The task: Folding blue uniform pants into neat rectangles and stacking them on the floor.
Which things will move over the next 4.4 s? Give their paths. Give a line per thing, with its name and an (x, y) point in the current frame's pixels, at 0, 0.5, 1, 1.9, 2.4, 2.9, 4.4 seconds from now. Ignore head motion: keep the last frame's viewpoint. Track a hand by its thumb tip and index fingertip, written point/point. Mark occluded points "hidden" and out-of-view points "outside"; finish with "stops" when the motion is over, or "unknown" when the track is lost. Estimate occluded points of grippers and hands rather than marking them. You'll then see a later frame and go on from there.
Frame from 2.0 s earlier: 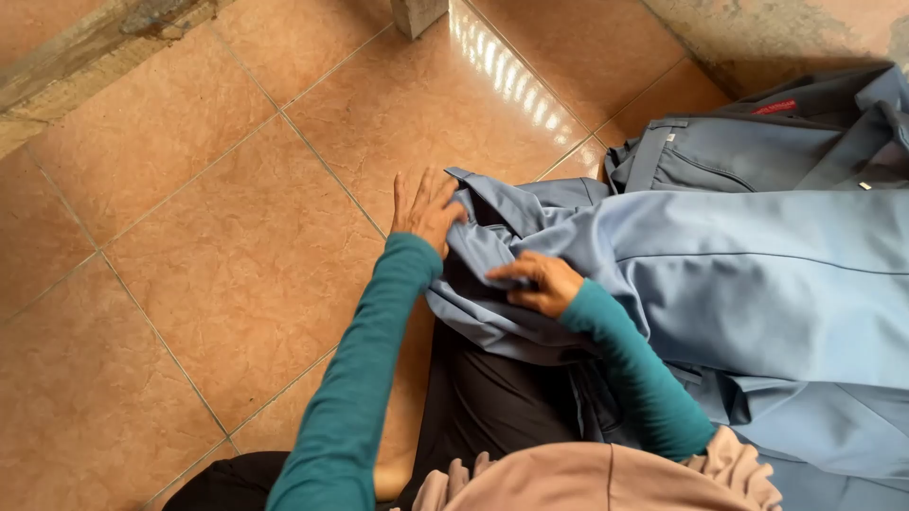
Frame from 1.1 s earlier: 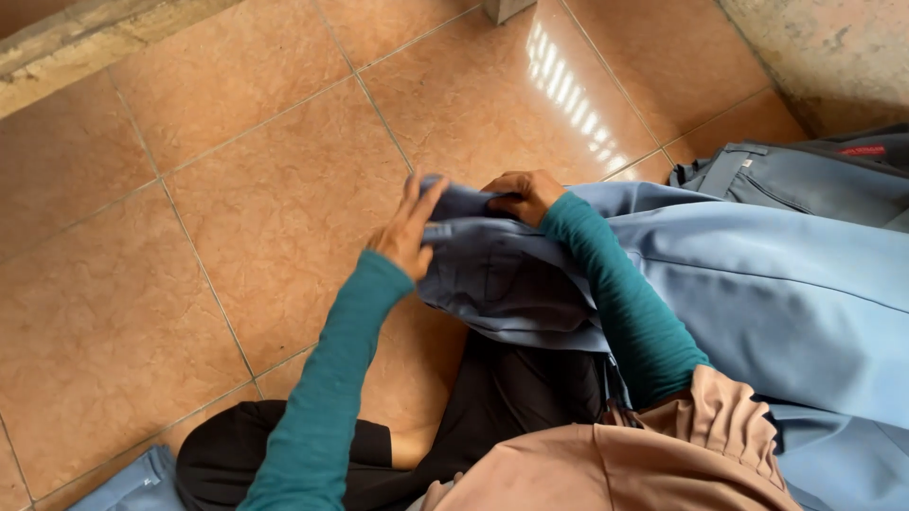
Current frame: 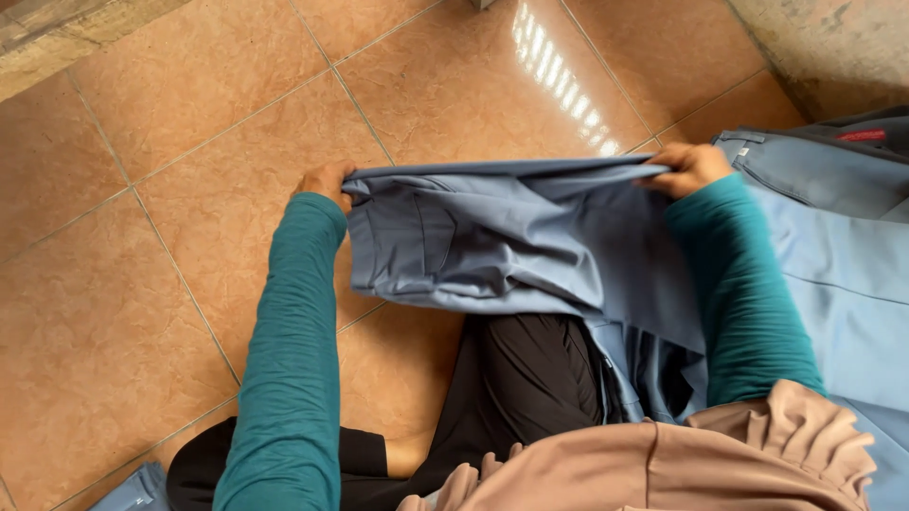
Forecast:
blue-grey uniform pants: (639, 241) (620, 228) (588, 252) (538, 227) (494, 205) (424, 116) (193, 331)
left hand: (349, 198)/(361, 174) (323, 191)/(340, 175) (293, 194)/(309, 173) (256, 197)/(277, 173) (223, 192)/(244, 165) (136, 193)/(148, 156) (201, 393)/(212, 371)
right hand: (640, 182)/(641, 169) (653, 156)/(657, 152) (564, 234)/(560, 187) (521, 227)/(530, 213) (496, 147)/(505, 151) (493, 112)/(489, 81) (412, 290)/(401, 273)

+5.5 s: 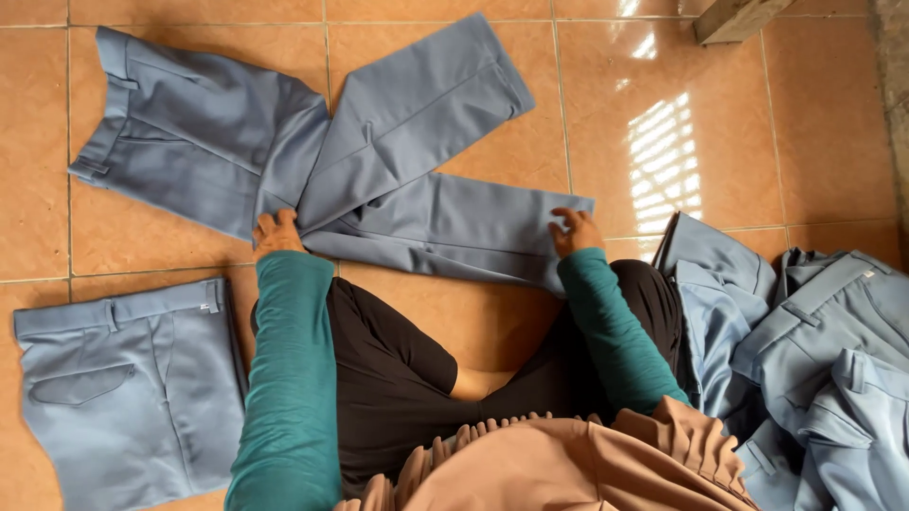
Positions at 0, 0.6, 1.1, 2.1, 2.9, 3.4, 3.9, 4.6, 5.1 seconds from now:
blue-grey uniform pants: (320, 170) (346, 176) (346, 177) (360, 171) (364, 187) (378, 192) (383, 189) (473, 181) (482, 186)
left hand: (300, 258)/(291, 221) (415, 240)/(415, 242) (432, 222)/(436, 218) (382, 196)/(382, 197) (388, 259)/(379, 266) (378, 259)/(377, 270) (442, 275)/(446, 289) (507, 227)/(504, 199) (553, 275)/(569, 241)
right hand: (550, 227)/(554, 214) (583, 197)/(582, 174) (539, 83)/(547, 72) (651, 154)/(654, 142) (609, 214)/(622, 205) (611, 212)/(617, 205) (596, 211)/(611, 209) (712, 193)/(704, 182) (666, 171)/(680, 135)

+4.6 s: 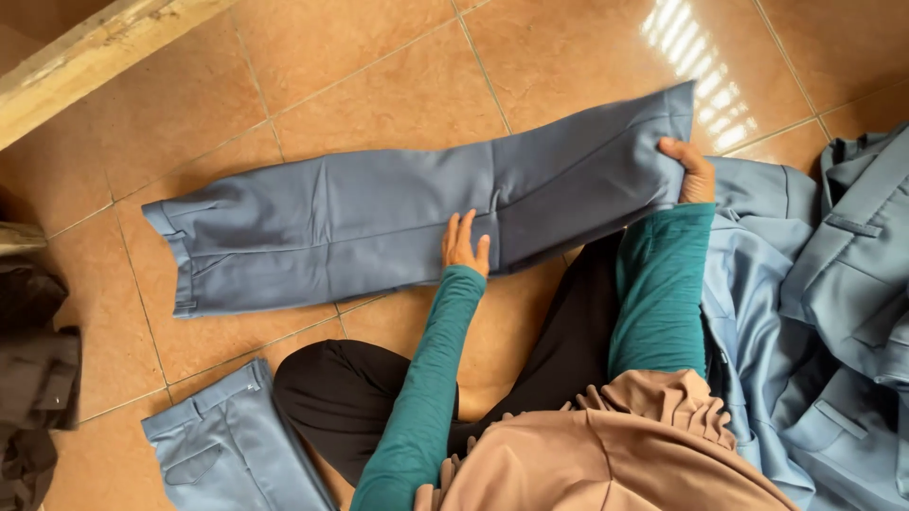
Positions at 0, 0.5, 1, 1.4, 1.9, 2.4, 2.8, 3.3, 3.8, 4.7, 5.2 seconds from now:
blue-grey uniform pants: (419, 213) (431, 214) (380, 230) (388, 216) (385, 218) (396, 212) (398, 206) (386, 208) (393, 206) (399, 208) (388, 211)
left hand: (485, 237)/(471, 211) (556, 265)/(560, 226) (482, 287)/(484, 272) (410, 261)/(384, 257) (388, 277)/(352, 298) (382, 288)/(351, 299) (438, 296)/(417, 276) (391, 250)/(393, 248) (403, 265)/(401, 257) (391, 289)/(383, 287) (333, 370)/(344, 379)
right hand: (656, 139)/(653, 126) (573, 144)/(584, 96) (430, 219)/(423, 196) (572, 194)/(575, 175) (546, 205)/(565, 199) (564, 187)/(580, 178) (551, 191)/(551, 169) (486, 243)/(487, 235) (492, 230)/(492, 224) (495, 210)/(500, 201) (511, 232)/(498, 201)

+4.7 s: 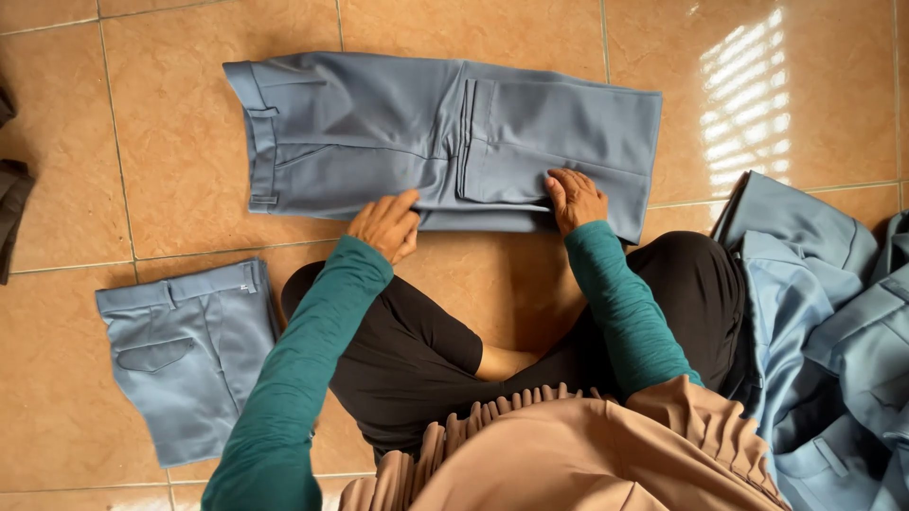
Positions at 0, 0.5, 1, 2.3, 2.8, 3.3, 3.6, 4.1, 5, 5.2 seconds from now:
blue-grey uniform pants: (447, 145) (446, 146) (428, 146) (418, 148) (416, 146) (431, 148) (432, 151) (439, 155) (446, 163) (438, 163)
left hand: (414, 230)/(406, 225) (343, 302)/(353, 314) (274, 289)/(285, 282) (235, 205)/(254, 216) (280, 207)/(249, 194) (449, 233)/(450, 220) (436, 239)/(435, 227) (434, 242)/(429, 244) (453, 250)/(444, 230) (472, 229)/(463, 199)
right hand: (548, 180)/(550, 172) (559, 209)/(555, 172) (401, 212)/(392, 154) (308, 226)/(302, 188) (528, 183)/(520, 175) (531, 227)/(526, 205) (519, 223)/(511, 215) (477, 231)/(477, 231) (538, 203)/(545, 208) (631, 157)/(651, 148)

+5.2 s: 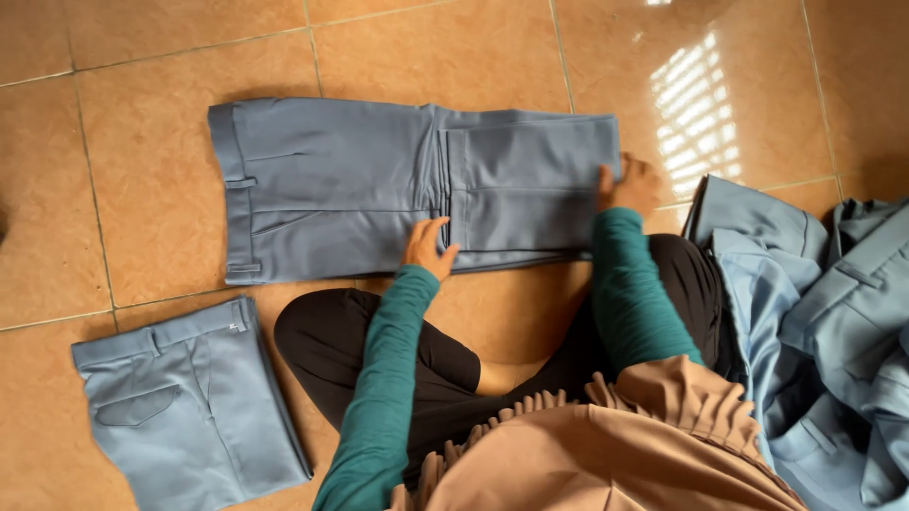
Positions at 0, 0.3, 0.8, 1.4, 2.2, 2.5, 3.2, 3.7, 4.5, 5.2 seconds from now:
blue-grey uniform pants: (419, 189) (422, 183) (495, 180) (460, 192) (453, 200) (452, 199) (445, 197) (445, 190) (405, 198) (487, 171)
left hand: (457, 249)/(446, 221) (483, 263)/(449, 217) (523, 280)/(518, 241) (559, 311)/(552, 298) (370, 234)/(336, 214) (448, 230)/(441, 195) (414, 209)/(390, 190) (388, 234)/(337, 228) (441, 151)/(393, 139) (388, 235)/(387, 226)
right hand: (598, 169)/(615, 161) (611, 176)/(621, 180) (638, 135)/(669, 154) (523, 229)/(522, 207) (541, 216)/(543, 197) (444, 236)/(441, 208) (465, 253)/(463, 221) (502, 239)/(513, 200) (492, 259)/(489, 247) (557, 236)/(555, 228)

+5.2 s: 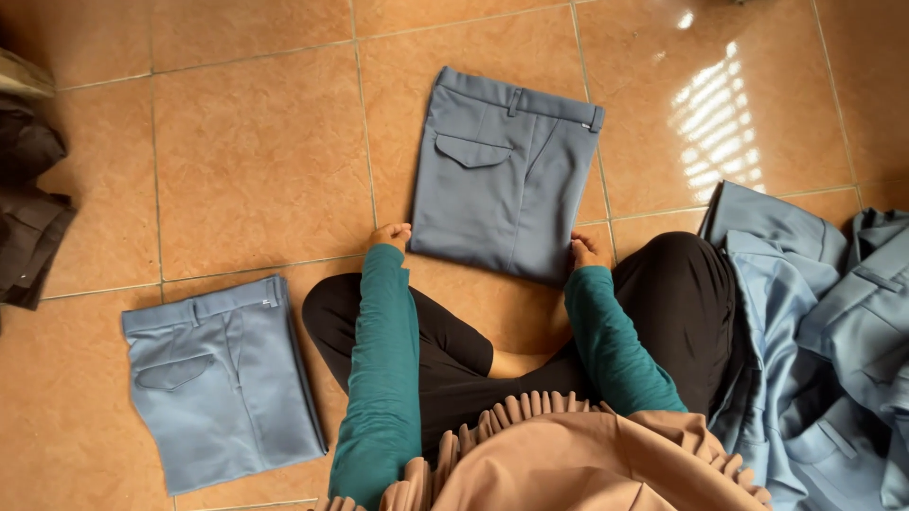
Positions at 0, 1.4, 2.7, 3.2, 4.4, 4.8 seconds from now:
blue-grey uniform pants: (504, 176) (498, 175) (506, 170) (507, 176) (519, 189) (526, 178)
left hand: (407, 233)/(407, 226) (404, 226)/(402, 232) (421, 227)/(418, 227) (417, 228)/(403, 216) (460, 195)/(434, 195) (458, 182)/(447, 187)
right hand: (571, 241)/(569, 234) (562, 256)/(562, 249) (592, 234)/(594, 228) (589, 243)/(595, 227) (567, 194)/(593, 183) (563, 182)/(586, 179)

